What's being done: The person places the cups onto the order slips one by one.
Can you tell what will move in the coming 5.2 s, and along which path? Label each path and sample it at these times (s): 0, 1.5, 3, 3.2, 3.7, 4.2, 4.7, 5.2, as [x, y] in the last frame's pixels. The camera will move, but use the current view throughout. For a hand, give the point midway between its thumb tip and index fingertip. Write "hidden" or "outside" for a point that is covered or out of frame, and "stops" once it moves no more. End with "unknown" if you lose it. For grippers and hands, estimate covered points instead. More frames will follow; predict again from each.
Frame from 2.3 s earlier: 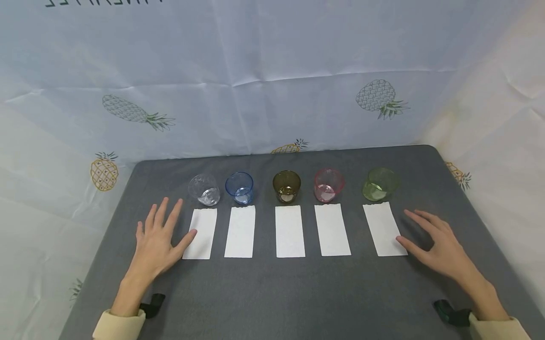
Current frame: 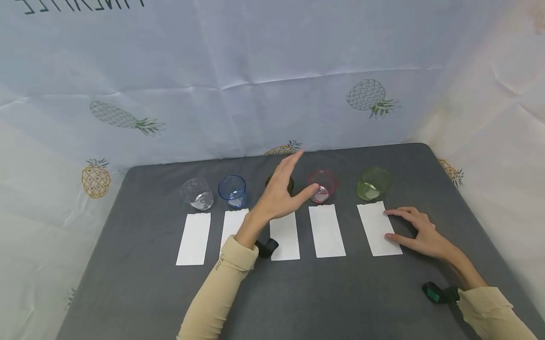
green glass cup: [374, 183] [374, 183] [375, 182] [375, 181] [378, 181] [381, 182] [387, 190] [392, 203]
left hand: [310, 168] [379, 178] [380, 178] [380, 178] [384, 177] [388, 179] [392, 189] [398, 203]

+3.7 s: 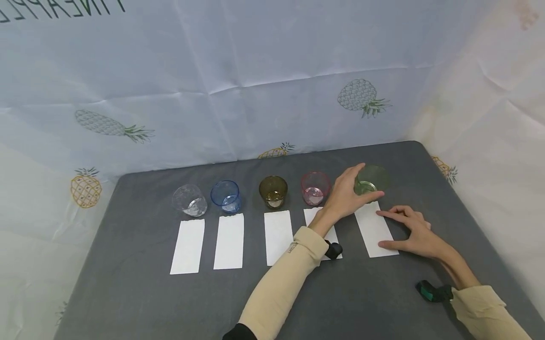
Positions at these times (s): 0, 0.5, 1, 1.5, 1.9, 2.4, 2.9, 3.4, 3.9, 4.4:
green glass cup: [371, 181] [374, 183] [380, 191] [386, 204] [386, 210] [385, 215] [383, 218] stops
left hand: [377, 177] [381, 180] [385, 189] [391, 204] [391, 210] [390, 215] stops

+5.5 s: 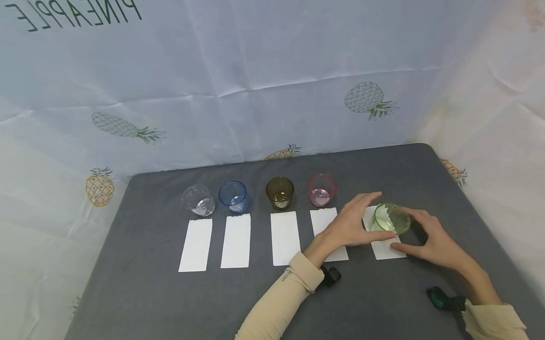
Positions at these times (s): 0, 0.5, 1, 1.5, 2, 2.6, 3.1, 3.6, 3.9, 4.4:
left hand: [391, 214] [380, 208] [359, 193] [341, 183] [331, 181] [332, 186] stops
right hand: [400, 230] [414, 223] [404, 220] [391, 217] [360, 222] [335, 233] [332, 238] stops

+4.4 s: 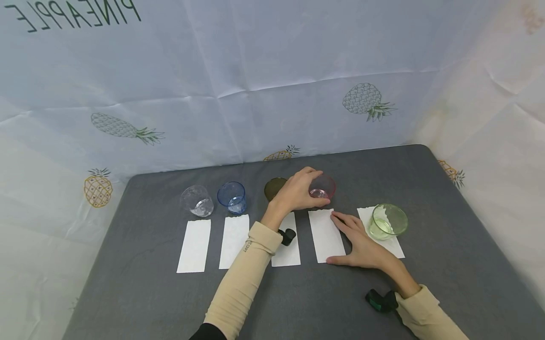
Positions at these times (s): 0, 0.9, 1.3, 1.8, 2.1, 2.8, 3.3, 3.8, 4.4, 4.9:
pink glass cup: [321, 190] [323, 188] [323, 193] [324, 198] [326, 203] [329, 212] [327, 217] [328, 221] stops
left hand: [327, 187] [330, 188] [330, 194] [331, 199] [334, 206] [337, 214] [336, 219] [336, 223] stops

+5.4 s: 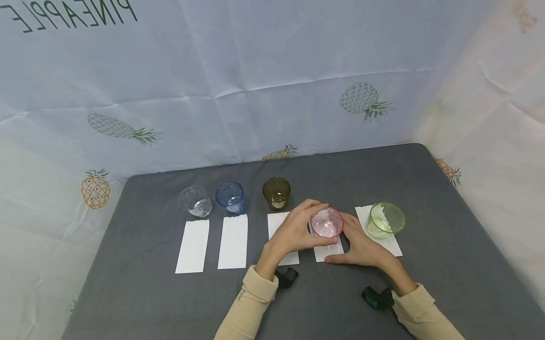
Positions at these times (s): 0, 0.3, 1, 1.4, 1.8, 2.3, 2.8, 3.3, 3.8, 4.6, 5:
left hand: [335, 226] [335, 225] [335, 225] [335, 224] [334, 224] [334, 222] [318, 212] [284, 195] [268, 183] [277, 184] [277, 187]
right hand: [328, 239] [327, 239] [328, 238] [328, 238] [328, 239] [329, 236] [335, 230] [330, 223] [314, 221] [273, 225] [273, 232]

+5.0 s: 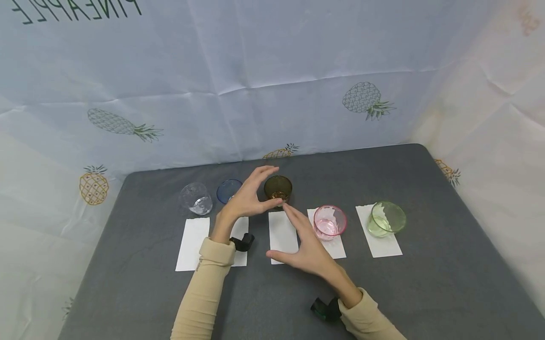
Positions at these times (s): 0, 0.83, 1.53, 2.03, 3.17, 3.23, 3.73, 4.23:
dark amber glass cup: [278, 191] [278, 191] [279, 190] [279, 190] [280, 192] [280, 192] [278, 197] [277, 205]
left hand: [280, 185] [282, 187] [282, 188] [282, 188] [284, 191] [284, 192] [282, 197] [281, 207]

